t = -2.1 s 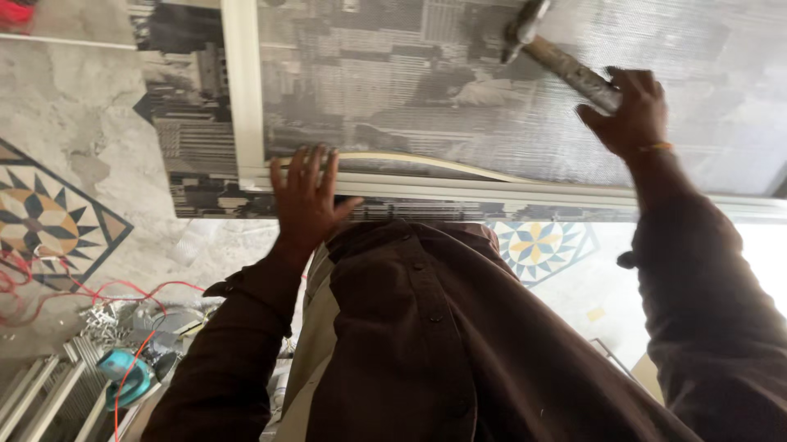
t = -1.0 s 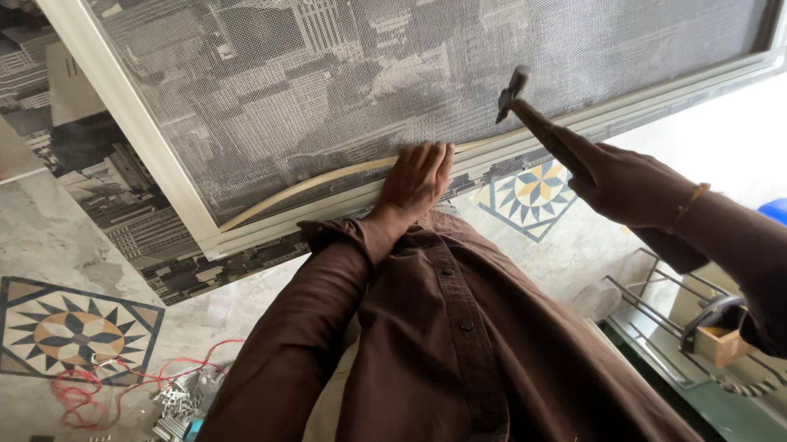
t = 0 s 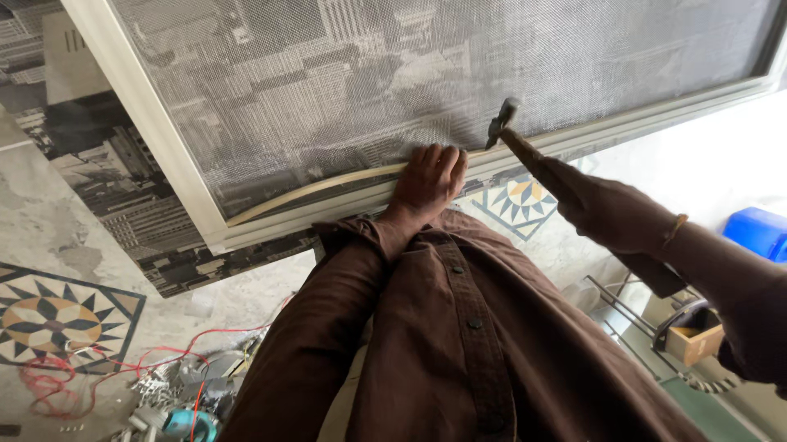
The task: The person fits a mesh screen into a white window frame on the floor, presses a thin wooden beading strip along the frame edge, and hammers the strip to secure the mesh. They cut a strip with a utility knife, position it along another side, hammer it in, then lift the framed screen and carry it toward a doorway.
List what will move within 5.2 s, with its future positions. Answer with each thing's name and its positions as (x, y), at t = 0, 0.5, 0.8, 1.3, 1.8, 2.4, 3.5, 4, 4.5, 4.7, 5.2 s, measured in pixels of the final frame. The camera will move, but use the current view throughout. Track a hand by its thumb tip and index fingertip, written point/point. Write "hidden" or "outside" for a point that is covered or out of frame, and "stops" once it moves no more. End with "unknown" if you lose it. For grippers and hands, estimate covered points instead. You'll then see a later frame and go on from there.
wooden-handled hammer: (563, 187) (597, 142) (615, 87) (544, 102) (529, 108) (512, 96) (486, 107) (471, 138) (466, 109) (461, 134) (434, 117)
long cream beading strip: (393, 168) (387, 166) (444, 158) (409, 154) (399, 167) (378, 164) (365, 168) (375, 171) (377, 172) (375, 173) hidden
left hand: (457, 171)/(459, 152) (452, 184)/(453, 155) (448, 147)/(415, 127) (413, 137)/(380, 165) (406, 154)/(370, 170) (390, 150)/(344, 190) (368, 156)/(326, 194) (331, 161)/(297, 188) (329, 168)/(296, 191) (329, 168)/(298, 192) unknown
right hand: (553, 204)/(542, 156) (598, 184)/(616, 157) (626, 115)/(617, 78) (565, 117)/(537, 84) (547, 117)/(518, 91) (528, 112)/(500, 82) (502, 122)/(471, 94) (489, 134)/(464, 108) (481, 127)/(454, 96) (472, 143)/(442, 115) (453, 137)/(424, 104)

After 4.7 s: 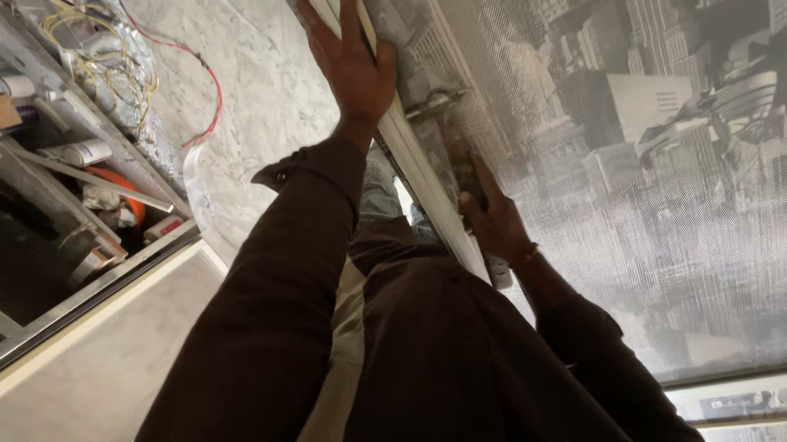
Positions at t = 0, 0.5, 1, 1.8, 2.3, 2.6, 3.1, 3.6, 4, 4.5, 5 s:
wooden-handled hammer: (466, 178) (479, 139) (460, 144) (460, 104) (438, 112) (434, 120) (429, 72) (455, 54) (414, 27) (386, 22) outside
long cream beading strip: (396, 92) hidden hidden (376, 54) (374, 58) (370, 50) (362, 32) (361, 34) (350, 13) (343, 6) (345, 7)
right hand: (462, 192)/(479, 150) (466, 167)/(488, 124) (457, 161)/(476, 120) (452, 121)/(473, 75) (443, 121)/(459, 77) (438, 128)/(457, 85) (429, 91)/(446, 39) (436, 80)/(465, 43) (412, 48)/outside (394, 33)/outside outside

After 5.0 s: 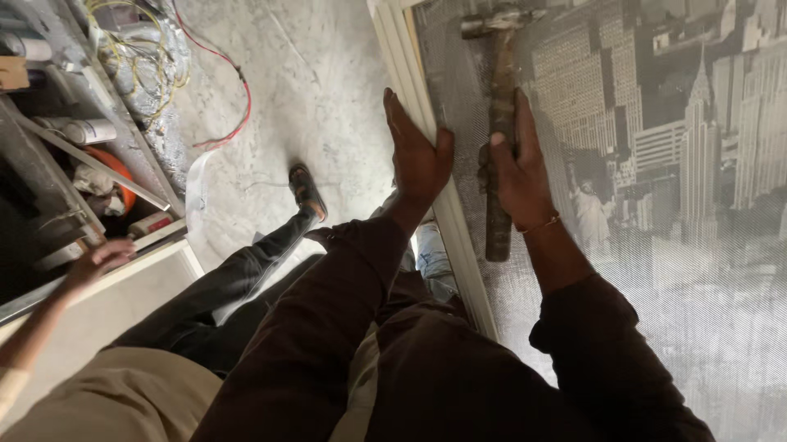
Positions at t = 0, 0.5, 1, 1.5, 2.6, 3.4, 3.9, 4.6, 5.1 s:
wooden-handled hammer: (502, 123) (470, 113) (490, 91) (488, 114) (479, 224) outside outside outside (452, 52)
long cream beading strip: (437, 120) (444, 147) (445, 160) (444, 164) (485, 291) stops
left hand: (442, 122)/(385, 87) (428, 80)/(374, 46) (423, 78)/(369, 45) (424, 76)/(367, 42) (408, 56)/outside (391, 71)/(487, 3) (393, 70)/(484, 10) (393, 73)/(484, 11) (397, 66)/(488, 11)
right hand: (490, 139)/(516, 99) (475, 124)/(500, 80) (472, 110)/(496, 66) (480, 126)/(512, 78) (459, 227)/(511, 201) (394, 59)/(461, 58) (382, 54)/(453, 62) (393, 53)/(455, 62) (412, 102)/(469, 126)

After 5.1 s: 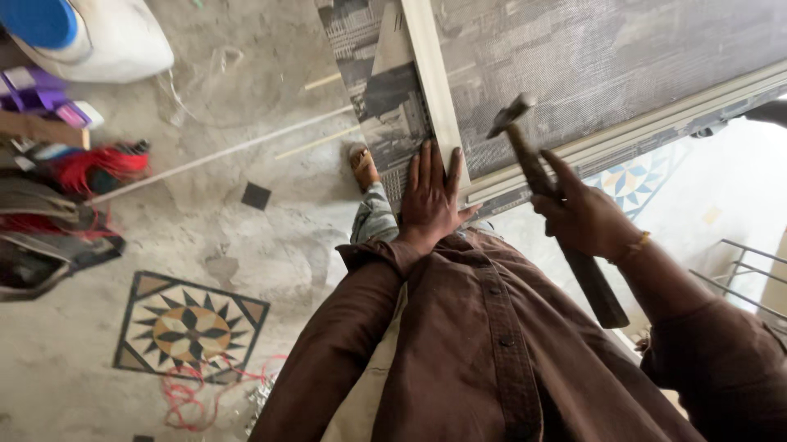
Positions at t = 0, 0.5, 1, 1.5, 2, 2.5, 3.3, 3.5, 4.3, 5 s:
wooden-handled hammer: (550, 196) (638, 244) (688, 271) (720, 288) outside outside outside stops
left hand: (480, 207)/(455, 147) (465, 209)/(471, 168) (464, 202)/(455, 176) (515, 171)/(500, 152) (691, 115)/(697, 88) (758, 86)/(748, 64) outside outside outside outside
right hand: (540, 206)/(547, 160) (558, 368)/(556, 362) (673, 366)/(654, 359) (663, 245)/(647, 254) (724, 203)/(719, 202) outside outside outside outside outside

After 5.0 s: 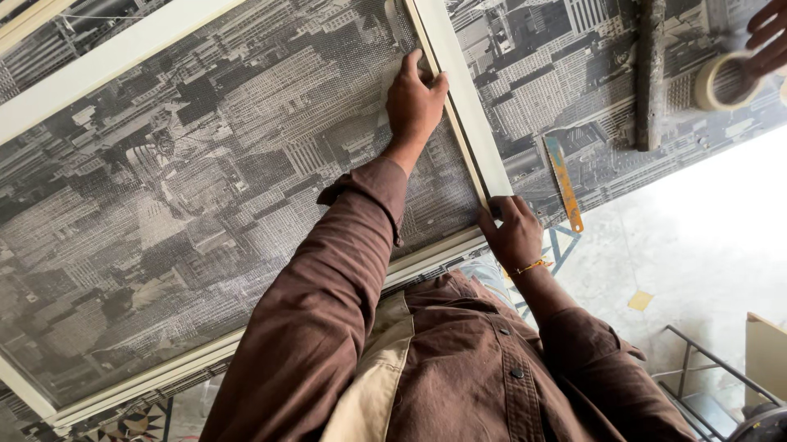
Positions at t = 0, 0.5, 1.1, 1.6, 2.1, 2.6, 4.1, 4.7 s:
short cream beading strip: (437, 81) (453, 114) (459, 127) (462, 143) (461, 142) (453, 119) (462, 139) (418, 141)
left hand: (448, 67)/(422, 47) (450, 67)/(428, 70) (490, 175)/(494, 165) (495, 206)/(496, 196) (495, 206)/(499, 196) (500, 201)/(499, 197) (501, 204)/(500, 199) (517, 227)/(508, 220)
right hand: (480, 211)/(490, 206) (497, 230)/(505, 220) (499, 224)/(504, 217) (498, 224)/(505, 215) (505, 232)/(506, 214) (504, 227)/(505, 211) (504, 231)/(501, 212) (525, 248)/(526, 231)

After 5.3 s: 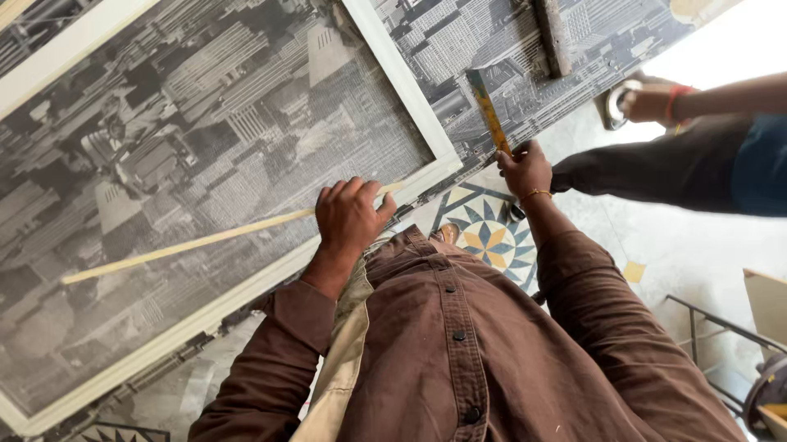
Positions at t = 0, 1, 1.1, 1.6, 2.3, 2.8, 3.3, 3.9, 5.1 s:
short cream beading strip: (234, 233) (361, 272) (356, 270) (355, 272) (384, 276) (386, 291) (384, 314) (371, 378) outside
orange and blue hacksaw blade: (489, 115) (521, 237) (518, 235) (541, 215) (543, 247) (528, 243) (530, 254) (473, 285) (482, 379)
left hand: (388, 193)/(376, 184) (498, 227)/(485, 218) (500, 227)/(485, 217) (527, 229)/(511, 230) (542, 273)/(527, 269) (524, 265)/(511, 262) (519, 269)/(514, 266) (473, 286)/(468, 286) (495, 386)/(489, 383)
right hand: (496, 156)/(514, 154) (541, 294)/(550, 268) (537, 291)/(545, 265) (550, 281)/(556, 250) (557, 288)/(555, 257) (548, 293)/(545, 266) (553, 303)/(546, 273) (506, 313)/(486, 289) (517, 404)/(496, 387)

